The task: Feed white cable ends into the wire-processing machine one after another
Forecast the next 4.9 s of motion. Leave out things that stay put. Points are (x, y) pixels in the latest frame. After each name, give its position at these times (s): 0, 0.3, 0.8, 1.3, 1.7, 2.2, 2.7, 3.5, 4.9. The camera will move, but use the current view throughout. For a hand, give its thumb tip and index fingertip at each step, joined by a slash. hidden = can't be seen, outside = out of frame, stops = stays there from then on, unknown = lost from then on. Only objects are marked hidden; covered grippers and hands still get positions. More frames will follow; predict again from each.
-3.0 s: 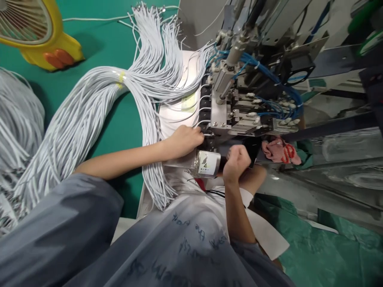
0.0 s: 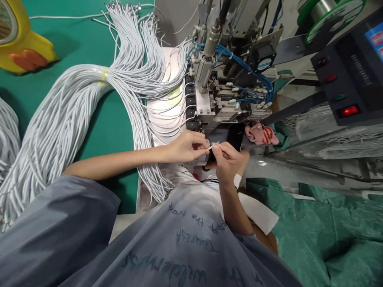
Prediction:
white cable: (210, 147) (210, 145) (210, 146) (210, 144) (210, 142) (210, 139) (209, 139) (204, 131) (205, 131)
left hand: (210, 150)/(207, 154) (202, 143)/(200, 147) (210, 149)/(209, 152) (208, 146)/(208, 149) (208, 144)/(208, 147) (207, 142)/(208, 146) (207, 142)/(207, 145) (196, 133)/(197, 135) (193, 134)/(202, 131)
right hand: (214, 145)/(209, 148) (213, 145)/(210, 153) (215, 143)/(213, 140) (214, 142)/(214, 139) (219, 139)/(217, 140) (218, 140)/(217, 137) (215, 138)/(214, 139) (207, 131)/(208, 132) (206, 127)/(206, 131)

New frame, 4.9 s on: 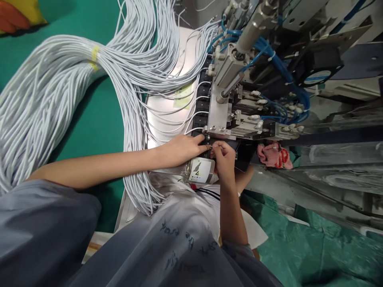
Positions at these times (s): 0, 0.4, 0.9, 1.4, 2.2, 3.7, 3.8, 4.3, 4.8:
white cable: (211, 147) (205, 146) (198, 127) stops
white cable: hidden hidden hidden (154, 199) (222, 195) (214, 177) (213, 164) (213, 150) (211, 148)
left hand: (196, 149)/(208, 145) (189, 145)/(188, 149) (185, 132)/(190, 131) (213, 187)/(209, 180) (217, 182)/(217, 183) (212, 174)/(208, 176) (207, 163)/(205, 163) (203, 149)/(208, 147) (196, 147)/(202, 145)
right hand: (213, 143)/(213, 147) (213, 142)/(213, 151) (155, 184)/(154, 180) (166, 182)/(163, 177) (236, 187)/(223, 179) (220, 165)/(212, 169) (219, 159)/(212, 162) (215, 145)/(214, 152) (215, 143)/(213, 152)

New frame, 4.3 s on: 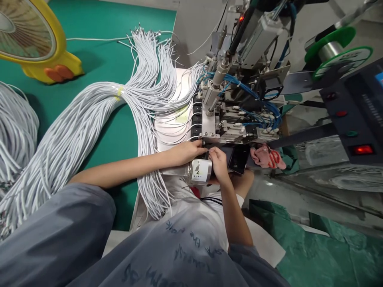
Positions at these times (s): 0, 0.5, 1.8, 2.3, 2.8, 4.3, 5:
white cable: (208, 151) (206, 151) (193, 138) stops
white cable: hidden hidden (214, 173) (213, 171) (213, 173) (212, 169) (213, 165)
left hand: (200, 152)/(205, 152) (195, 151)/(199, 151) (211, 172)/(213, 173) (207, 170)/(213, 175) (209, 173)/(214, 177) (212, 176)/(209, 176) (210, 169)/(208, 171)
right hand: (209, 148)/(210, 155) (210, 147)/(209, 155) (218, 174)/(218, 171) (226, 171)/(217, 169) (216, 173)/(212, 176) (217, 168)/(211, 172) (219, 165)/(217, 165)

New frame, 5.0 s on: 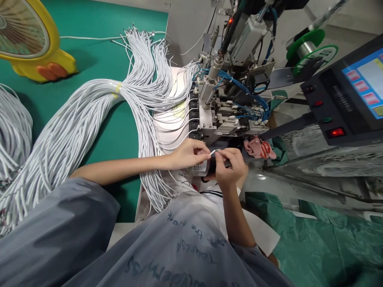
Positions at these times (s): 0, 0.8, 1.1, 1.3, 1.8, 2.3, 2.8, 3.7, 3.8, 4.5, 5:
white cable: (212, 152) (212, 152) (210, 149) (205, 142) (206, 142) (206, 141) (206, 141) (206, 141) (206, 141) (205, 141) (201, 142)
left hand: (211, 156)/(208, 158) (209, 155)/(212, 156) (208, 151)/(210, 153) (197, 144)/(201, 145) (196, 145)/(203, 143) (196, 144)/(202, 142) (196, 144)/(202, 141) (196, 143)/(202, 140) (196, 143)/(202, 140) (197, 144)/(202, 141) (190, 143)/(192, 145)
right hand: (218, 153)/(216, 152) (218, 150)/(218, 153) (216, 148)/(214, 150) (209, 142)/(208, 144) (207, 144)/(207, 145) (206, 144)/(208, 145) (207, 143)/(207, 145) (207, 142)/(207, 145) (207, 142)/(207, 145) (208, 140)/(207, 142) (206, 140)/(207, 147)

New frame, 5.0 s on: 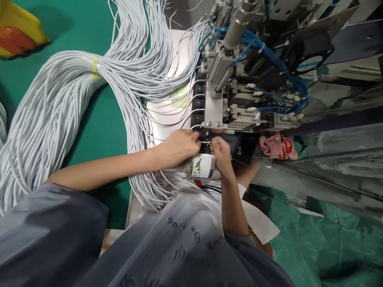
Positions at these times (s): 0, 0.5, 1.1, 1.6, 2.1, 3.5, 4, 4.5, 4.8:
white cable: (205, 143) (197, 130) (195, 126) stops
white cable: hidden hidden (178, 196) (219, 192) (218, 187) (216, 171) (212, 150) (212, 144) (212, 142)
left hand: (191, 144)/(193, 145) (184, 137)/(189, 134) (219, 196)/(222, 184) (218, 181)/(216, 184) (217, 177)/(216, 182) (208, 165)/(209, 165) (206, 153)/(202, 152) (196, 145)/(209, 140) (198, 145)/(208, 140)
right hand: (212, 139)/(213, 147) (218, 165)/(213, 167) (182, 185)/(177, 180) (240, 180)/(226, 176) (229, 181)/(223, 171) (219, 167)/(215, 172) (221, 148)/(214, 151) (214, 139)/(213, 148) (215, 139)/(212, 147)

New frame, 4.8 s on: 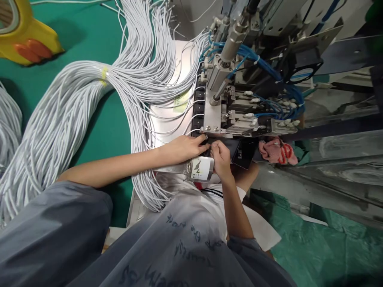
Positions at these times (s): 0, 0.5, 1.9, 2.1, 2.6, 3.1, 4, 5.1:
white cable: (211, 146) (200, 143) (194, 131) stops
white cable: hidden hidden (214, 171) (215, 171) (212, 170) (210, 163) (210, 150) (209, 146)
left hand: (197, 148)/(207, 144) (186, 142)/(186, 144) (211, 171)/(213, 175) (212, 173)/(215, 175) (209, 173)/(211, 176) (205, 163)/(201, 166) (203, 151)/(200, 153) (197, 148)/(206, 144)
right hand: (213, 143)/(211, 151) (225, 150)/(220, 158) (217, 173)/(214, 167) (217, 171)/(212, 172) (217, 169)/(211, 172) (213, 166)/(208, 172) (215, 149)/(213, 152) (211, 143)/(212, 147)

